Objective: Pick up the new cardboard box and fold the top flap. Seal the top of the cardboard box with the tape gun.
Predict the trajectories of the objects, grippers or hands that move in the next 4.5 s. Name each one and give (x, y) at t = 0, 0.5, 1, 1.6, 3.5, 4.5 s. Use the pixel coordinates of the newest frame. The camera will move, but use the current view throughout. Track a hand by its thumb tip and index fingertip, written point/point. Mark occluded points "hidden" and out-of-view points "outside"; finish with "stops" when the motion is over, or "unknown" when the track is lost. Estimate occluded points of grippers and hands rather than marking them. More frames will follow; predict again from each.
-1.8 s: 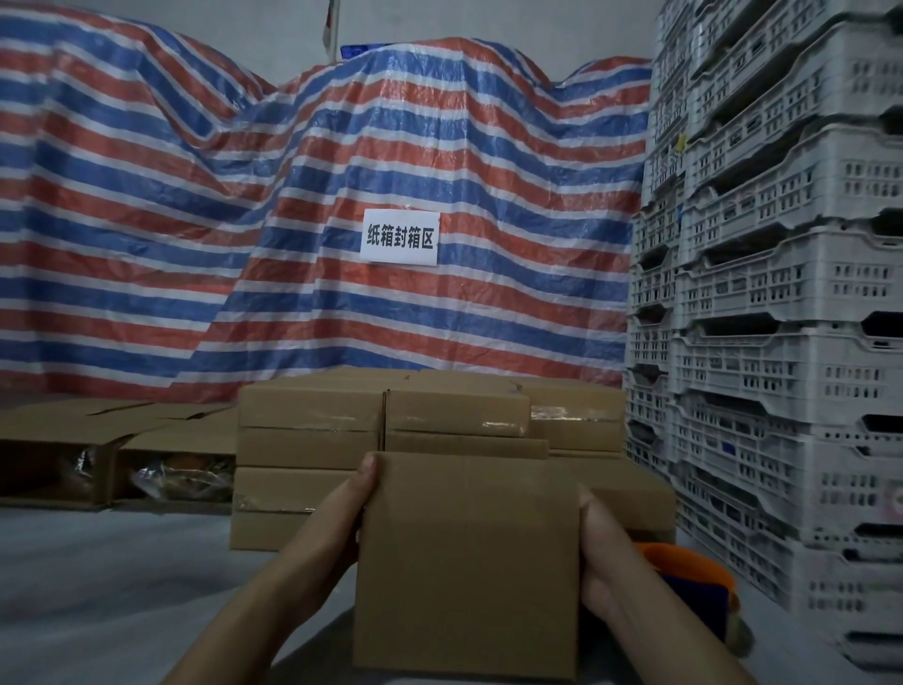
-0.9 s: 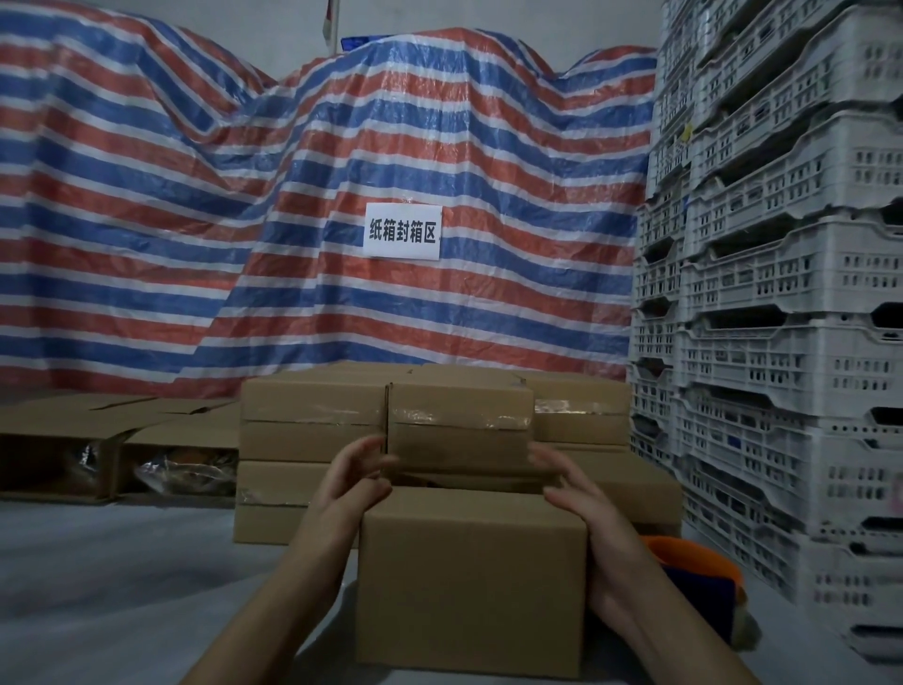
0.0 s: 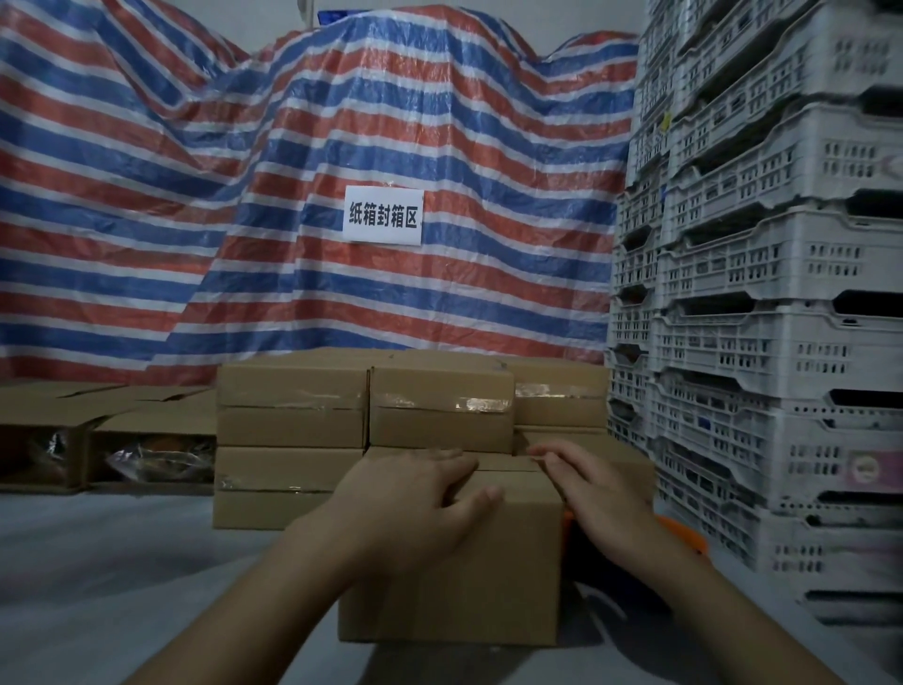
orange and blue tape gun: (652, 562) (621, 549) (587, 406) (477, 397) (531, 425) (526, 427)
left hand: (500, 486)/(485, 447) (490, 471)/(482, 454) (448, 399)/(465, 447) (365, 353)/(422, 411) (330, 425)/(334, 446) (340, 479)/(354, 498)
right hand: (539, 452)/(518, 461) (580, 509)/(627, 552) (596, 342)/(584, 397) (463, 326)/(455, 366) (483, 372)/(493, 388) (468, 368)/(494, 403)

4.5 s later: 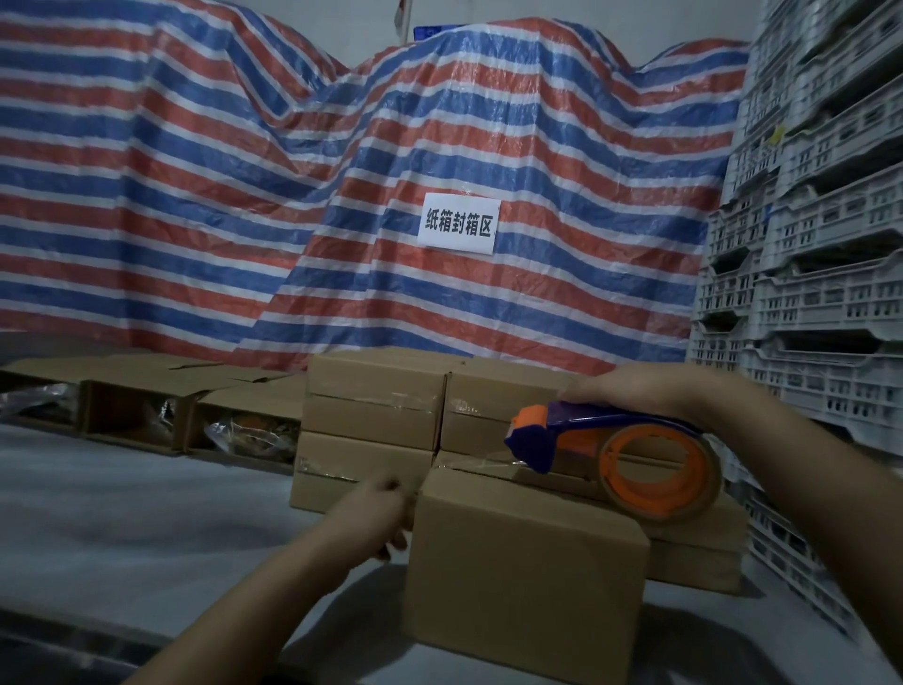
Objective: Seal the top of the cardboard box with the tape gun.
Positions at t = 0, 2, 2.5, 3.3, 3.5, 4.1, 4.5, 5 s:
brown cardboard box: (526, 572) (530, 579) (497, 569) (491, 565) stops
orange and blue tape gun: (621, 455) (753, 518) (731, 529) (719, 582) (696, 578) (725, 609) stops
left hand: (414, 479)/(424, 499) (593, 546)/(545, 464) (639, 554)/(598, 497) (636, 552)/(609, 475) (639, 552)/(611, 474) (640, 551)/(615, 473) (637, 561)/(593, 498) (471, 461)/(431, 396)
right hand: (551, 384)/(574, 423) (661, 447)/(710, 481) (651, 444)/(697, 493) (647, 510)/(708, 507) (651, 525)/(724, 573) (644, 391)/(617, 405) (611, 440)/(575, 422) (630, 468)/(593, 460)

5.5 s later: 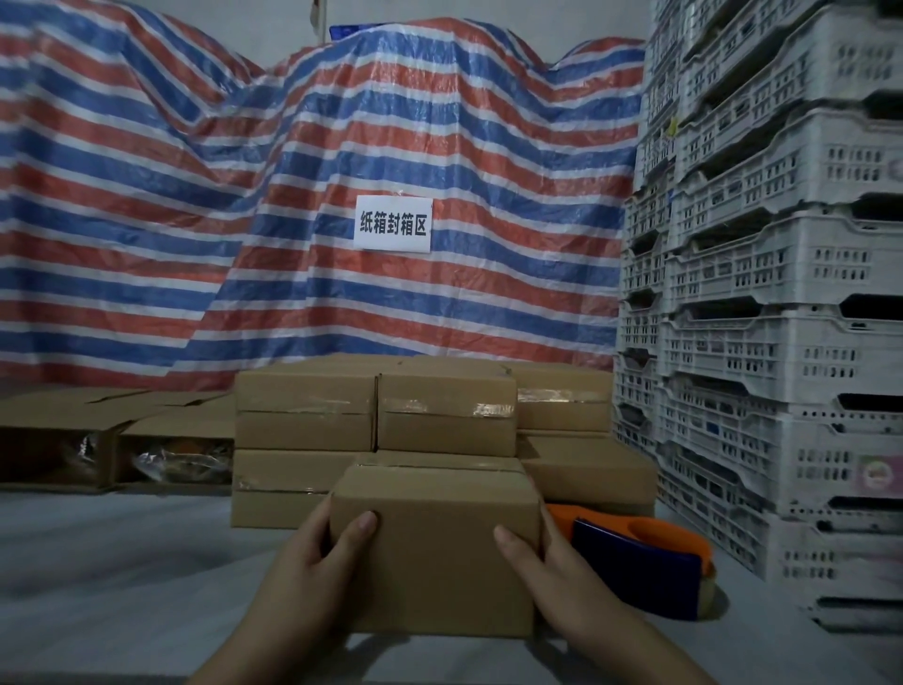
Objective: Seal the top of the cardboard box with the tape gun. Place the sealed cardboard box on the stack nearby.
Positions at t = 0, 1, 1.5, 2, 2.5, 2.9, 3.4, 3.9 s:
brown cardboard box: (435, 548) (599, 398) (576, 419) (592, 413) stops
brown cardboard box: (178, 443) (178, 443) (178, 443) (178, 443) (178, 443) (179, 440) (181, 443) (148, 433)
left hand: (370, 508)/(374, 485) (559, 340)/(545, 375) (551, 378)/(536, 380) (436, 372)/(423, 408) (175, 363)/(167, 412) (104, 433)/(102, 462) (103, 431)/(106, 450) (64, 420)/(74, 425)
right hand: (493, 524)/(512, 467) (660, 344)/(635, 371) (624, 372)/(607, 395) (495, 349)/(497, 349) (221, 366)/(229, 376) (190, 447)/(205, 427) (217, 446)/(228, 419) (181, 418)/(189, 408)

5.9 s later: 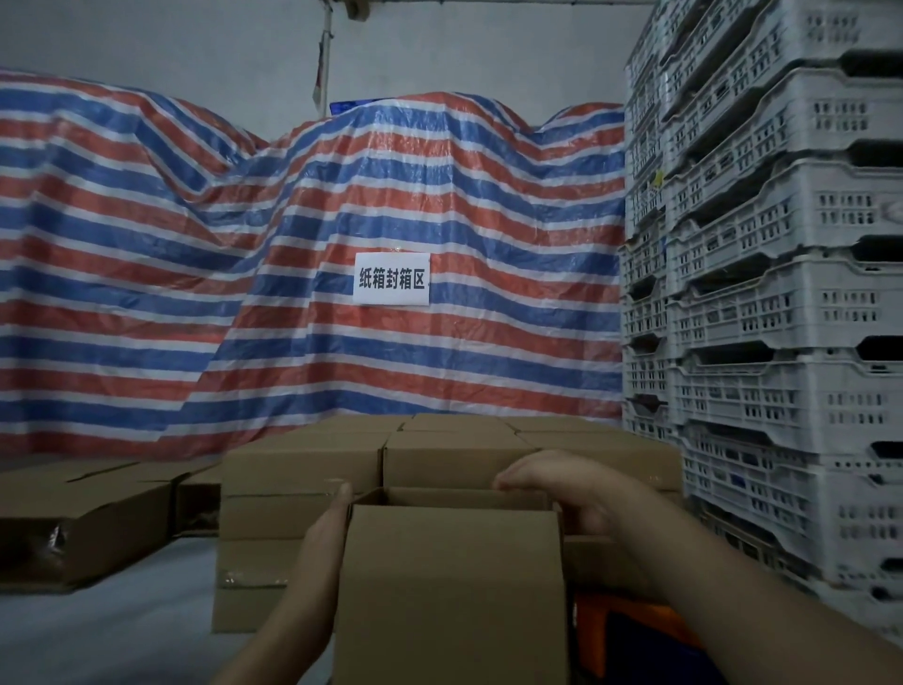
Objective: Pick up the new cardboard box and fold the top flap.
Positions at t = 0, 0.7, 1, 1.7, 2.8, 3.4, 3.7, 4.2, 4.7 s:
brown cardboard box: (451, 586) (469, 623) (468, 633) (472, 638) (466, 641) (469, 650) (471, 648) (470, 655) (471, 668)
right hand: (492, 484)/(491, 491) (520, 470)/(501, 501) (555, 475)/(513, 500) (512, 551)/(499, 520) (557, 523)/(530, 498) (543, 543)/(520, 542) (554, 513)/(526, 549) (558, 524)/(519, 540) (548, 557)/(549, 533)

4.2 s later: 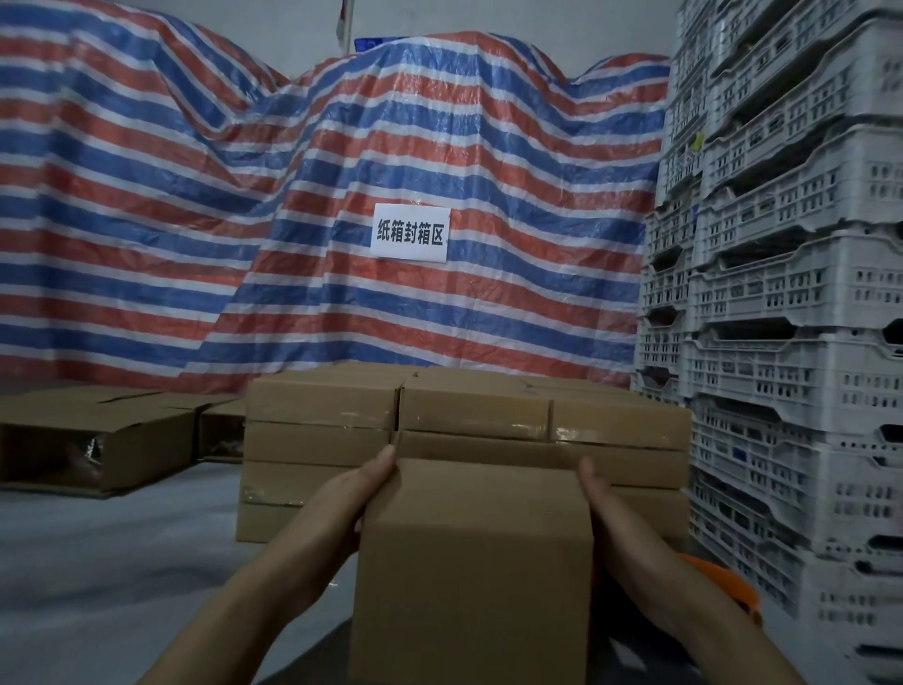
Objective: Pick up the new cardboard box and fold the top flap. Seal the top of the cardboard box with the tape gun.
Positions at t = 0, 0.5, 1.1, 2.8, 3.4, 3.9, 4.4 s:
brown cardboard box: (474, 572) (473, 585) (473, 587) (473, 596) stops
orange and blue tape gun: (713, 596) (713, 596) (713, 596) (647, 424) (484, 446) (513, 448) (483, 475)
left hand: (406, 448)/(432, 475) (397, 479)/(393, 447) (391, 480)/(415, 488) (456, 423)/(475, 464) (416, 392)/(445, 434) unknown
right hand: (566, 463)/(526, 479) (552, 495)/(555, 476) (560, 494)/(531, 493) (647, 343)/(622, 404) (486, 357)/(489, 402) (500, 371)/(494, 389) (455, 395)/(477, 413)

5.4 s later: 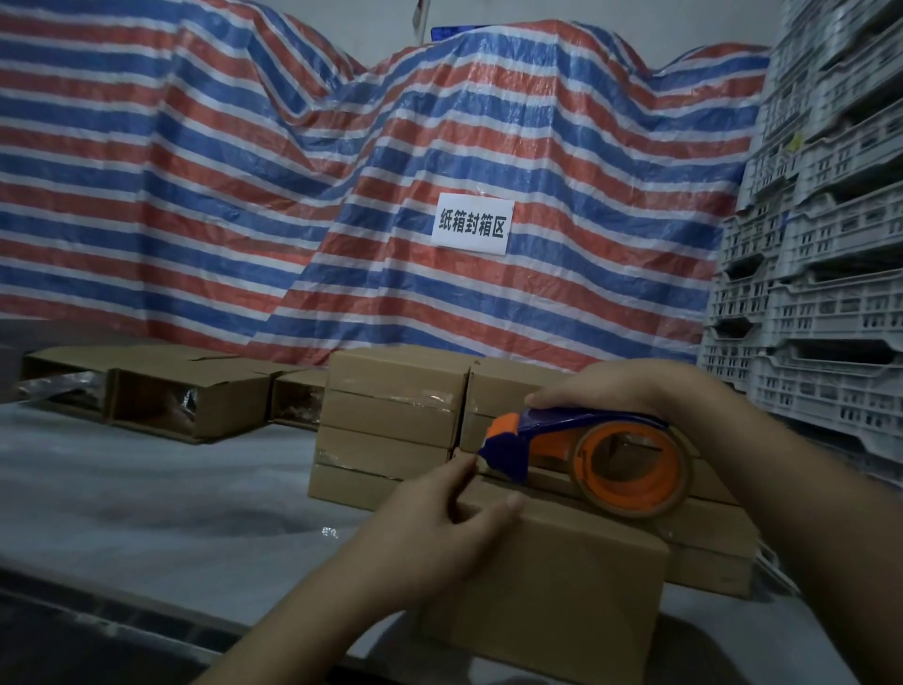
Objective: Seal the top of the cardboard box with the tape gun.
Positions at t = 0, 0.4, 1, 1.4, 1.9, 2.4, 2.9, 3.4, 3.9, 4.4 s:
brown cardboard box: (547, 582) (544, 583) (540, 582) (534, 573) (526, 575) (517, 567) (488, 553) (490, 552) (492, 553) (497, 549)
orange and blue tape gun: (593, 458) (597, 455) (674, 483) (762, 489) (785, 542) (870, 534) (741, 599) (787, 624) stops
left hand: (524, 496)/(496, 444) (522, 526)/(488, 461) (581, 552)/(529, 472) (585, 549)/(543, 495) (666, 581)/(619, 487) (668, 586)/(632, 499) (633, 563)/(620, 475) (636, 562)/(625, 471) (631, 588)/(605, 424) (478, 449)/(443, 395)
right hand: (518, 392)/(544, 420) (531, 395)/(570, 428) (581, 423)/(631, 451) (664, 421)/(706, 456) (671, 453)/(729, 507) (720, 465)/(785, 495) (671, 549)/(746, 591) (689, 446)/(671, 494) (623, 448)/(577, 435) (620, 495)/(609, 463)

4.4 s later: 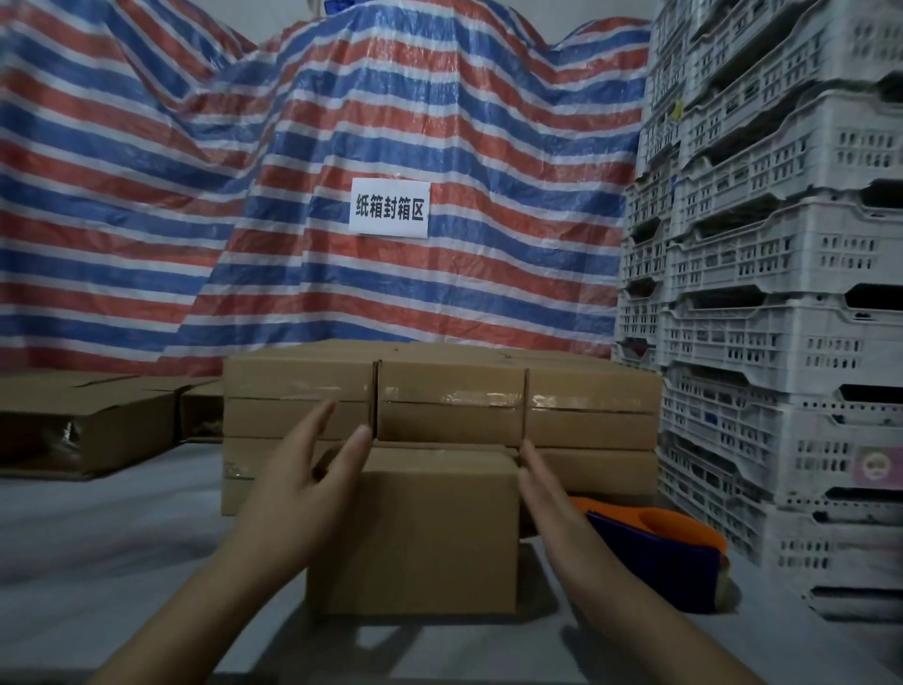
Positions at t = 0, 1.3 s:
brown cardboard box: (415, 532) (370, 246)
left hand: (369, 437)/(342, 387) (316, 188)/(313, 213)
right hand: (521, 459)/(520, 430) (417, 218)/(428, 247)

